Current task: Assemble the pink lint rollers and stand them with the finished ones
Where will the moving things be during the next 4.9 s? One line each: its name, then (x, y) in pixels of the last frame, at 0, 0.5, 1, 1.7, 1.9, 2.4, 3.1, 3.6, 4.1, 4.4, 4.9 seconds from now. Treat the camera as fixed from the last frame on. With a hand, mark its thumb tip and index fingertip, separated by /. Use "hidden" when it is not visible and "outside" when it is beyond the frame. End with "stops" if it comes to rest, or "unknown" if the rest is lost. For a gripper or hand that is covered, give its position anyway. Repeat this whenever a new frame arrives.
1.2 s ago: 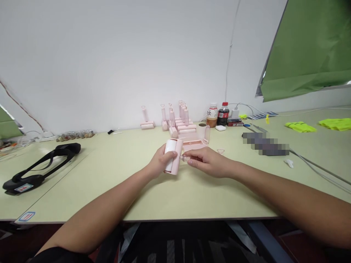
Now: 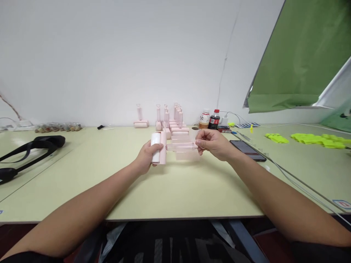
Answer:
pink lint roller head with white roll: (159, 148) (160, 150) (162, 151) (174, 140) (181, 129) (182, 131) (169, 146) (169, 143) (169, 143) (168, 143) (158, 132)
translucent pink roller handle: (181, 147) (184, 151) (185, 152) (188, 150) (192, 141) (190, 144) (184, 151) (183, 151) (181, 156) (182, 146) (158, 118)
clear plastic roller cover: (186, 156) (186, 156) (186, 156) (186, 156) (186, 156) (177, 160) (157, 132) (164, 138) (166, 140) (165, 143) (159, 134)
left hand: (163, 146)/(161, 146) (166, 148)/(163, 147) (168, 148)/(164, 148) (171, 147)/(167, 136) (167, 146)/(164, 139) (172, 166)/(174, 153) (153, 137)/(153, 134) (160, 144)/(159, 134) (173, 165)/(172, 140) (158, 157)/(164, 141) (161, 132)/(156, 128)
right hand: (194, 143)/(200, 143) (197, 139)/(184, 144) (198, 140)/(196, 149) (188, 159)/(188, 155) (190, 147)/(196, 147) (184, 150)/(190, 151) (181, 159)/(179, 155) (180, 159)/(176, 156) (177, 160)/(176, 163) (187, 143)/(175, 145) (184, 142)/(180, 145)

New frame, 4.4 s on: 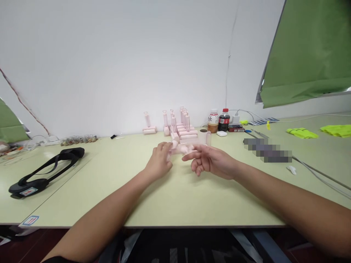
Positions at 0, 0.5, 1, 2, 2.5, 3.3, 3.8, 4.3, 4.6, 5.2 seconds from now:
pink lint roller head with white roll: (177, 148) (167, 137) stops
translucent pink roller handle: (191, 150) (166, 123) stops
clear plastic roller cover: (173, 148) (167, 139) stops
white adhesive paper roll: (203, 137) (203, 137) (203, 137) (203, 137) (203, 135) (164, 156) (174, 158) stops
left hand: (169, 162)/(173, 145) (170, 136)/(165, 133) unknown
right hand: (196, 147)/(185, 149) (193, 145)/(190, 149) (190, 168)/(188, 169) (209, 140)/(206, 133) (201, 134)/(203, 135) (189, 156)/(185, 154) (189, 163)/(191, 164) (191, 158)/(190, 158) (188, 155)/(189, 155) (187, 155)/(185, 150)

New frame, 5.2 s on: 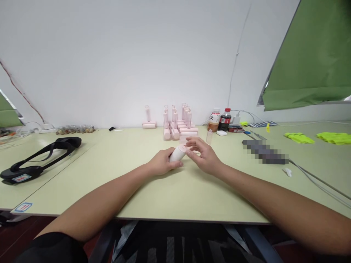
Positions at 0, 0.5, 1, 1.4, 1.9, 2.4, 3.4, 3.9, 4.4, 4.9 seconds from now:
white adhesive paper roll: (177, 154) (175, 153) (169, 154) (171, 156) (168, 149) (175, 149) (177, 153) (173, 151) (171, 150) (166, 148)
round pink roll end plug: (183, 148) (180, 146) (171, 142) hidden hidden hidden hidden hidden hidden hidden
round pink roll end plug: hidden hidden (195, 152) (192, 155) (185, 150) (188, 148) (183, 143) (178, 143) (175, 141) (169, 138)
pink roller frame: (191, 146) (191, 146) (191, 146) (191, 146) hidden hidden hidden (192, 146) (191, 149) (185, 159)
left hand: (183, 163)/(179, 157) (181, 161)/(175, 157) (176, 152)/(170, 140) (167, 142)/(160, 146) (161, 141)/(163, 143) (167, 141)/(168, 144) (184, 160)/(181, 153) (176, 161)/(176, 140) (174, 159)/(173, 139) (169, 144)/(167, 139)
right hand: (187, 152)/(186, 147) (191, 153)/(186, 141) (196, 153)/(194, 154) (194, 159)/(193, 160) (185, 154)/(193, 155) (185, 153)/(193, 152) (185, 161)/(180, 141) (201, 146)/(197, 143) (203, 152)/(203, 154) (195, 150)/(190, 149)

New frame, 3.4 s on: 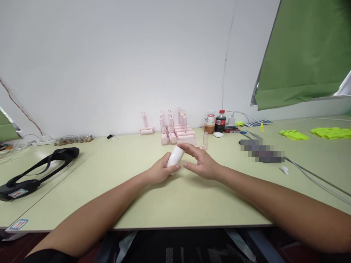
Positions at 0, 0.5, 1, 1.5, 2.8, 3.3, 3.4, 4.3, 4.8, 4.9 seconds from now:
white adhesive paper roll: (175, 158) (170, 156) (169, 155) (164, 153) (173, 163) (175, 164) (175, 165) (177, 160) stops
round pink roll end plug: (180, 148) (175, 147) (172, 146) (166, 143) hidden hidden hidden (179, 147) stops
pink roller frame: hidden (189, 149) (189, 152) (184, 163) (180, 173) (180, 176) (180, 175) (187, 173) stops
left hand: (181, 164)/(178, 158) (174, 166)/(172, 144) (172, 163)/(170, 144) (166, 148)/(164, 143) (179, 160)/(176, 154) (180, 159)/(178, 155) (180, 162)/(180, 158) (182, 163)/(176, 146) (180, 160)/(177, 149) (180, 160)/(176, 148)
right hand: (182, 165)/(177, 145) (199, 149)/(194, 146) (201, 155)/(201, 157) (193, 153)/(188, 152) (182, 161)/(186, 166) (183, 160)/(189, 166) (183, 160)/(189, 165) (188, 156)/(193, 157) (185, 158)/(191, 157) (185, 157)/(191, 157)

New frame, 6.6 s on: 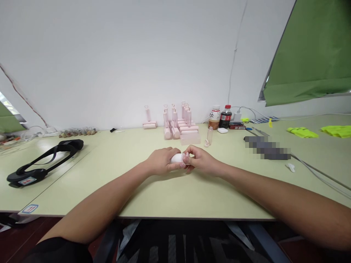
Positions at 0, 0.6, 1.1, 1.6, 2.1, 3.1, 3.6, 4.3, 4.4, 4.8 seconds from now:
white adhesive paper roll: (175, 159) (176, 159) (176, 156) (176, 156) (176, 156) (176, 155) (175, 149) (162, 143) (163, 144) (166, 146)
pink roller frame: (185, 163) (184, 163) (185, 158) (185, 158) (185, 158) (183, 154) (183, 147) (168, 146) (169, 146) (172, 149)
translucent pink roller handle: (210, 135) (210, 135) (210, 135) (210, 135) (210, 135) (210, 135) (210, 135) (206, 132) (199, 137) (188, 152)
left hand: (186, 165)/(180, 160) (186, 165)/(177, 160) (185, 162)/(178, 157) (185, 162)/(177, 157) (183, 163)/(178, 155) (184, 160)/(178, 155) (179, 155)/(176, 147) (168, 138)/(166, 143) (167, 138)/(167, 143) (172, 142)/(173, 146)
right hand: (181, 157)/(186, 157) (181, 158)/(186, 157) (181, 161)/(181, 152) (182, 160)/(181, 153) (183, 160)/(181, 152) (183, 158)/(180, 149) (199, 137)/(199, 131) (204, 134)/(200, 133) (198, 142)/(193, 140) (188, 156)/(179, 150)

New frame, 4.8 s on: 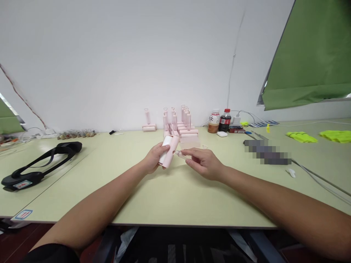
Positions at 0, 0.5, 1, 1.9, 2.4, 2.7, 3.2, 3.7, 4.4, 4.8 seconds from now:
white adhesive paper roll: (166, 149) (167, 154) (169, 154) (160, 148) (163, 151) (175, 157) (158, 146) (161, 148) (163, 149) (171, 153)
pink roller frame: (171, 152) (173, 156) (175, 157) (167, 148) (169, 151) (179, 165) (164, 147) (168, 148) (169, 150) (177, 155)
translucent pink roller handle: (188, 156) (190, 160) (191, 159) (182, 146) (186, 153) (200, 169) (179, 147) (182, 149) (185, 152) (192, 158)
pink handle cap with loop: hidden (205, 148) (204, 147) (197, 145) (203, 155) (194, 160) (220, 234) (228, 223) (199, 154) (204, 160)
left hand: (172, 145)/(173, 149) (175, 152)/(173, 150) (181, 154)/(174, 150) (169, 145)/(165, 144) (173, 148)/(169, 148) (184, 157)/(179, 152) (165, 143)/(159, 145) (169, 144)/(163, 145) (171, 146)/(165, 145) (180, 152)/(173, 149)
right hand: (188, 160)/(179, 153) (187, 161)/(178, 158) (185, 158)/(179, 158) (193, 140)/(196, 144) (196, 144)/(187, 142) (190, 149)/(186, 149) (190, 164)/(191, 167) (224, 239)/(209, 224) (196, 158)/(193, 154) (194, 168)/(187, 156)

